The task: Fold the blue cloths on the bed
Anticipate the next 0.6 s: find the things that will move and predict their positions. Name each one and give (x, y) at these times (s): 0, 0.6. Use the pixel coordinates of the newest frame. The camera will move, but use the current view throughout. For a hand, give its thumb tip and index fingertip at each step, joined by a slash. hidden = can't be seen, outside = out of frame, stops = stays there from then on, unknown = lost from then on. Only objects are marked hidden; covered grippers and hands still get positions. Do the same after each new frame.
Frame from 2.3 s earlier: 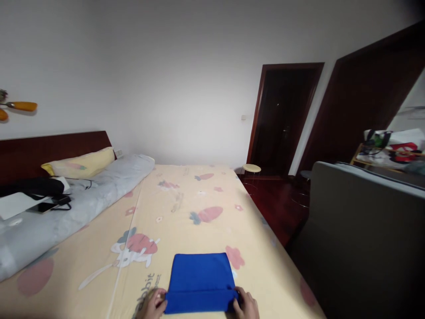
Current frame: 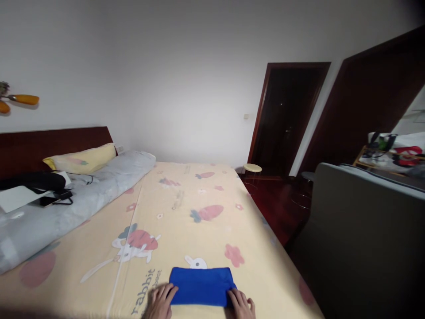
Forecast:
left hand: (163, 310)/(178, 287) (165, 287)/(171, 275)

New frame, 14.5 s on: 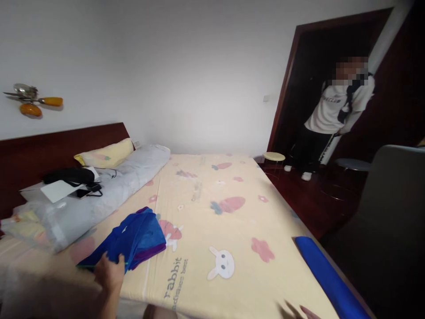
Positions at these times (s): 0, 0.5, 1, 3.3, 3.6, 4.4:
blue cloth with green trim: (121, 245) (124, 244) (150, 253) (226, 246) (229, 253) (230, 270)
left hand: (122, 251)/(109, 250) (118, 252)/(120, 254) (168, 214)/(168, 214) (199, 262)/(196, 264) (197, 264)/(193, 262) (190, 287)/(184, 285)

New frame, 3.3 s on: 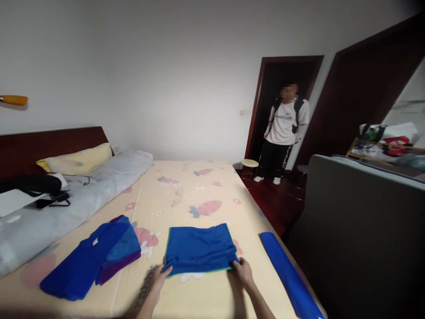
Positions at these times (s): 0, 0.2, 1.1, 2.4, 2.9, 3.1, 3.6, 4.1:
blue cloth with green trim: (201, 248) (202, 253) (203, 270) (203, 273) (196, 266) (193, 268) (201, 270) (203, 267)
left hand: (174, 266)/(171, 270) (171, 269)/(168, 267) (163, 294)/(157, 293) (170, 295)/(170, 292) (216, 285)/(219, 285) (217, 292)/(216, 300) (186, 267)/(188, 269) (137, 233)/(134, 233)
right hand: (233, 261)/(237, 264) (239, 269)/(242, 266) (249, 306)/(249, 291) (246, 296)/(252, 305) (217, 284)/(220, 287) (214, 289)/(218, 291) (246, 284)/(243, 291) (288, 249)/(287, 252)

